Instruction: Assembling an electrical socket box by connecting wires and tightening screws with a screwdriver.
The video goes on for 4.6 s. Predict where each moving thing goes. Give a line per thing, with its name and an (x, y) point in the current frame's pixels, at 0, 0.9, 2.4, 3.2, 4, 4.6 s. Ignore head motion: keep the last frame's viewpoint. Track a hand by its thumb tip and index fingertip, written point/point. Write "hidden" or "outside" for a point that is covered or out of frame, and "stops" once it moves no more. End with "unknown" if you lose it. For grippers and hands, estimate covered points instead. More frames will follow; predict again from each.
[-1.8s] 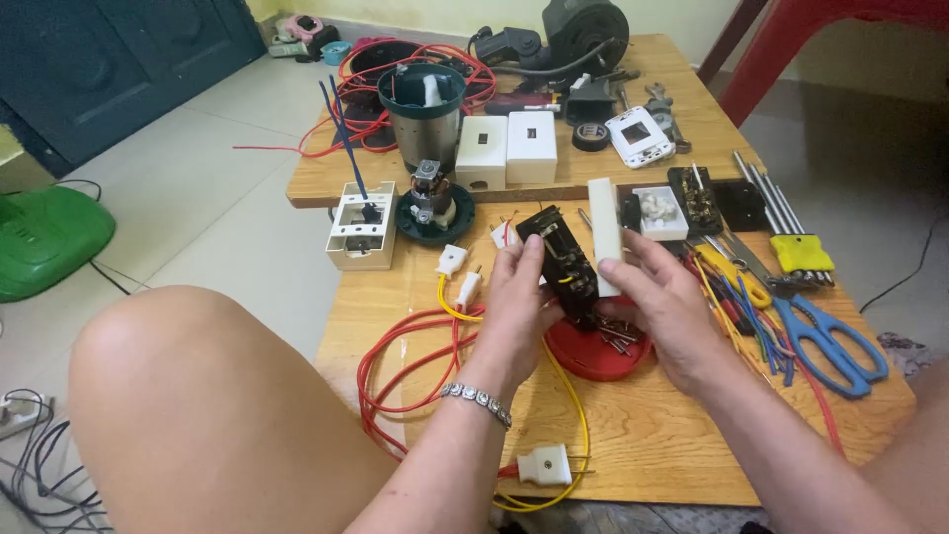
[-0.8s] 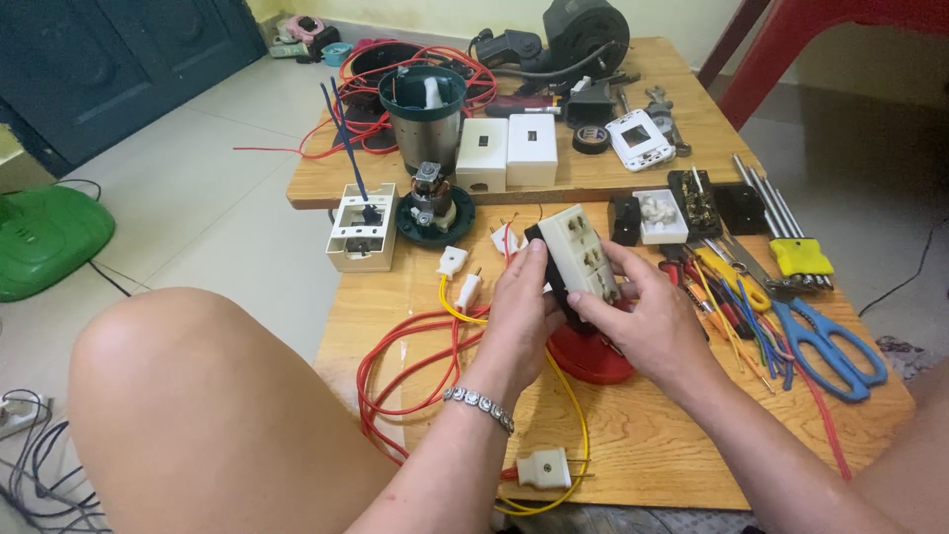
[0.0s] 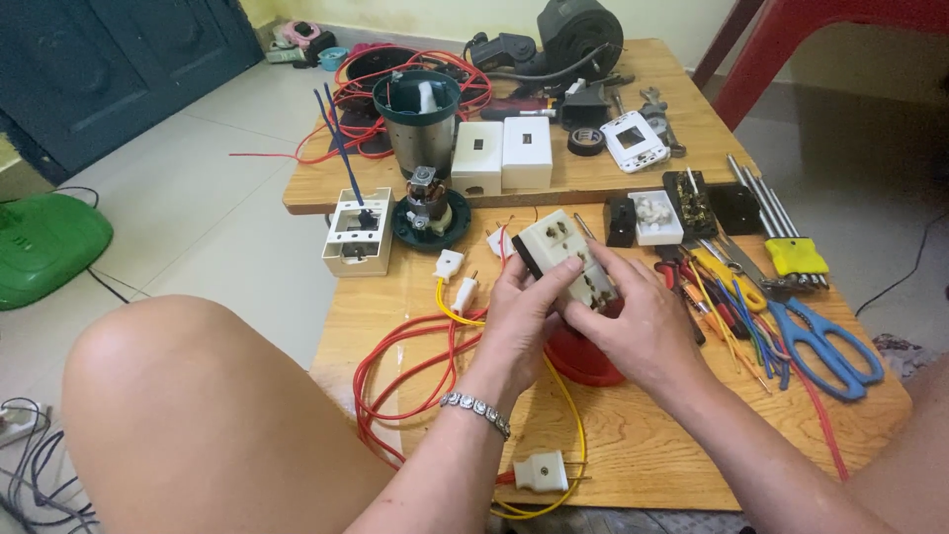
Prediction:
white socket cover: (564, 260) (604, 242) (619, 238) (567, 261) stops
black socket base: (529, 261) (547, 271) (597, 305) (526, 260) stops
left hand: (581, 263)/(557, 242) (506, 245)/(523, 242) (588, 336)/(596, 306) (532, 273)/(530, 246) (578, 262)/(548, 249) (582, 263)/(551, 253)
right hand: (566, 312)/(589, 247) (611, 254)/(592, 249) (623, 236)/(621, 236) (552, 308)/(588, 252) (561, 315)/(587, 252) (563, 310)/(592, 259)

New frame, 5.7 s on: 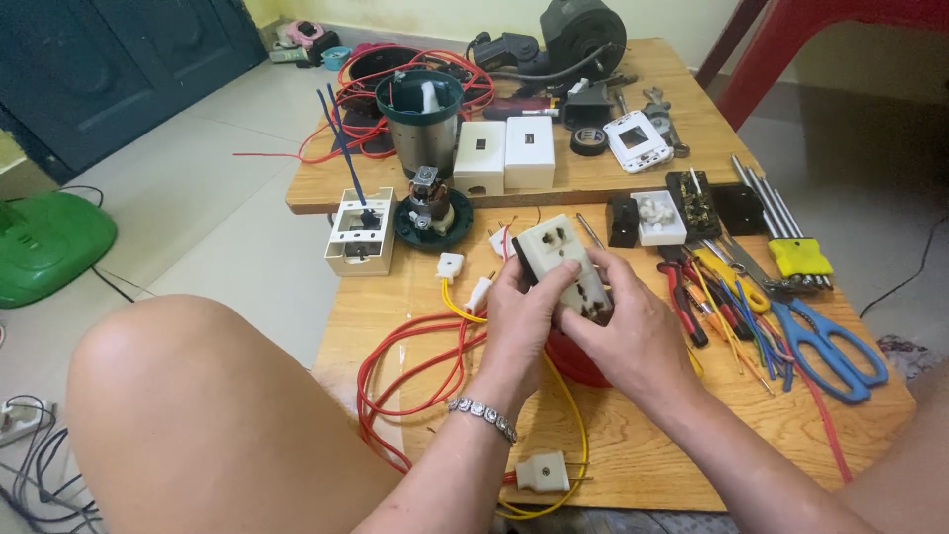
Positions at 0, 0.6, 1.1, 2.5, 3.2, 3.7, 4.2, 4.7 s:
white socket cover: (565, 266) (560, 264) (549, 269) (566, 262) (538, 265) (538, 267) (537, 267) (545, 271)
black socket base: (526, 264) (526, 266) (545, 288) (538, 264) (509, 260) (509, 262) (508, 261) (517, 264)
left hand: (584, 264)/(559, 251) (570, 252)/(551, 240) (539, 242)/(534, 249) (583, 273)/(540, 239) (553, 267)/(512, 251) (554, 270)/(511, 253) (555, 270)/(511, 253) (561, 278)/(522, 255)
right hand: (562, 318)/(590, 255) (583, 276)/(578, 277) (608, 253)/(574, 275) (574, 301)/(571, 265) (595, 373)/(601, 364) (599, 350)/(596, 345) (593, 347)/(592, 351) (595, 340)/(594, 330)

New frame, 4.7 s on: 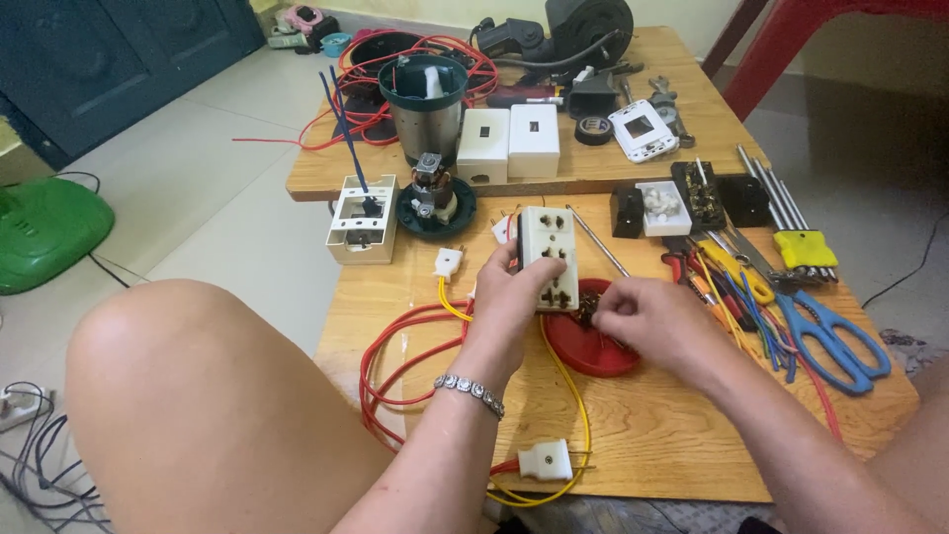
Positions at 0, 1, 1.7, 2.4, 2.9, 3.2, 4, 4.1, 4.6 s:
white socket cover: (549, 257) (591, 279) (591, 278) (535, 260) (545, 265) (545, 265) (562, 256) (585, 253) (605, 277)
black socket base: (520, 249) (563, 263) (564, 262) (507, 260) (513, 259) (515, 259) (533, 248) (566, 245) (606, 259)
small metal screw: hidden hidden hidden hidden (585, 277) (570, 287) (608, 280) hidden hidden
left hand: (566, 263)/(525, 240) (606, 301)/(580, 265) (603, 302)/(580, 267) (546, 249)/(524, 255) (557, 251)/(530, 256) (564, 247)/(530, 254) (575, 271)/(538, 241) (584, 287)/(572, 244) (570, 298)/(594, 260)
right hand: (598, 328)/(597, 318) (603, 275)/(606, 261) (602, 268)/(620, 261) (603, 340)/(598, 337) (595, 283)/(592, 269) (579, 290)/(576, 277) (623, 273)/(609, 267) (621, 272)/(600, 274) (624, 278)/(602, 277)

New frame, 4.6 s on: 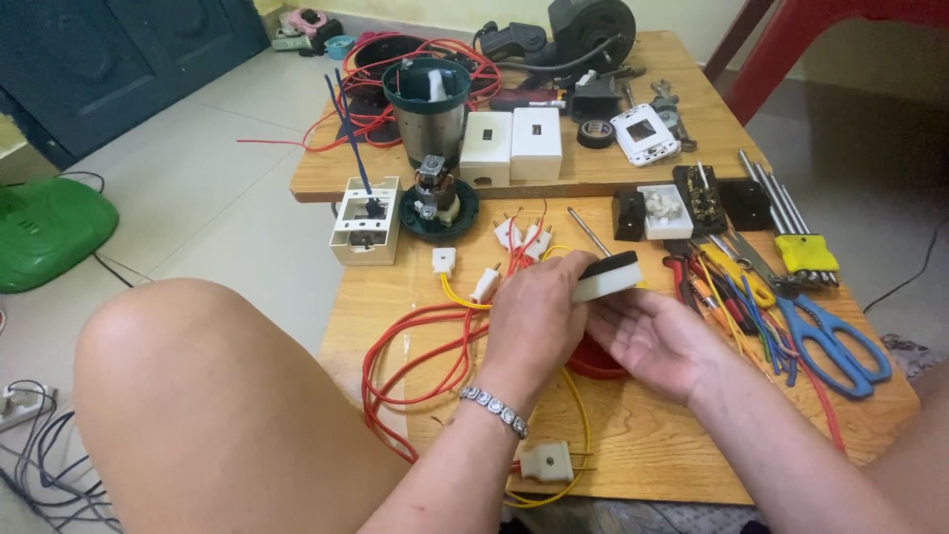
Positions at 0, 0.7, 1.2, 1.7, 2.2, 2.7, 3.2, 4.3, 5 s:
white socket cover: (607, 282) (591, 270) (533, 252) (551, 256) (537, 260) (515, 262) (518, 265) (545, 262) (544, 262)
black socket base: (608, 264) (588, 253) (504, 250) (522, 252) (504, 254) (486, 263) (486, 265) (513, 255) (513, 257)
left hand: (572, 302)/(596, 265) (560, 297)/(571, 259) (537, 243)/(516, 243) (562, 252)/(536, 243) (545, 246)/(516, 247) (518, 249)/(490, 256) (524, 251)/(495, 258) (560, 260)/(522, 254) (557, 263)/(521, 254)
right hand: (626, 282)/(604, 282) (608, 298)/(613, 285) (603, 324)/(588, 313) (587, 279)/(576, 286) (613, 288)/(617, 280) (645, 347)/(633, 347) (628, 357)/(626, 359) (582, 312)/(581, 299) (581, 312)/(591, 321)

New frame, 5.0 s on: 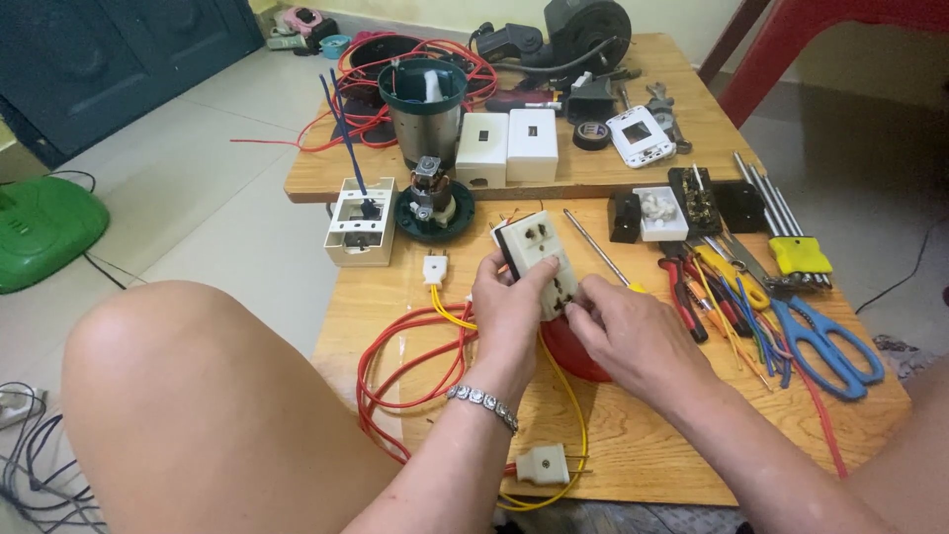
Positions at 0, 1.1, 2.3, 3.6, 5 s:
right hand: (576, 313)/(586, 321) (572, 306)/(594, 330) (575, 311)/(589, 326) (581, 290)/(579, 322) (619, 316)/(615, 307)

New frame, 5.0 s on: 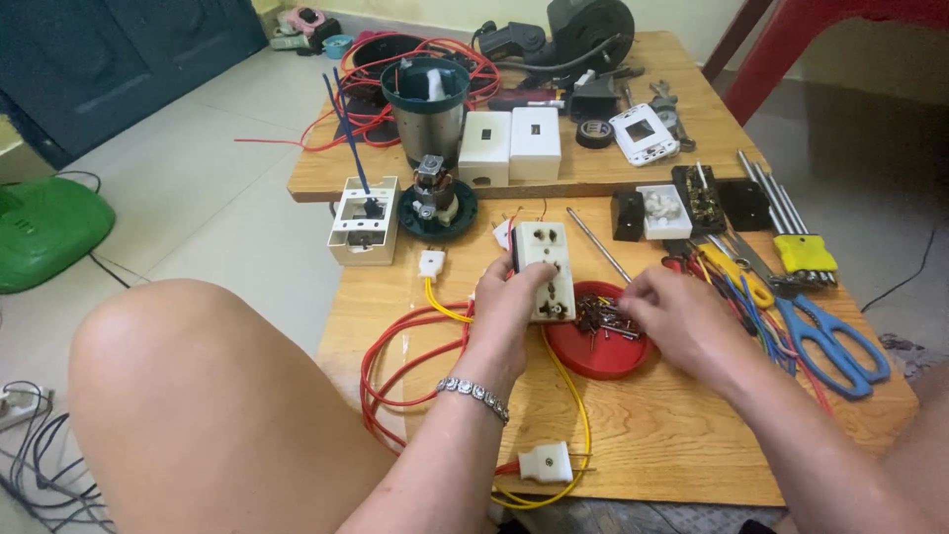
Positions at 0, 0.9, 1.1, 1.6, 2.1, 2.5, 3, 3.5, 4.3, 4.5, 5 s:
white socket cover: (546, 270) (579, 275) (582, 274) (577, 272) (579, 270) (580, 271) (585, 273) (595, 273) (528, 262) stops
black socket base: (516, 255) (551, 259) (554, 259) (551, 255) (563, 257) (565, 259) (568, 262) (581, 260) (503, 244) stops
yellow-handled screwdriver: (633, 285) (633, 285) (633, 285) (633, 285) (633, 285) (633, 285) (633, 285) (633, 285) (645, 288) (647, 289) (673, 267)
left hand: (558, 267)/(518, 251) (590, 289)/(564, 256) (586, 295)/(567, 256) (577, 295)/(559, 251) (577, 299)/(560, 254) (577, 307)/(561, 257) (577, 307)/(565, 258) (593, 308)/(581, 250) (536, 262)/(497, 230) (535, 261)/(495, 231) (529, 266)/(492, 233)
right hand: (623, 313)/(619, 304) (595, 279)/(606, 277) (592, 279)/(605, 292) (590, 280)/(593, 299) (589, 294)/(594, 308) (589, 295)/(590, 305) (593, 292)/(586, 311) (609, 288)/(595, 302) (662, 327)/(678, 307) (663, 326)/(671, 310) (695, 273)/(694, 283)

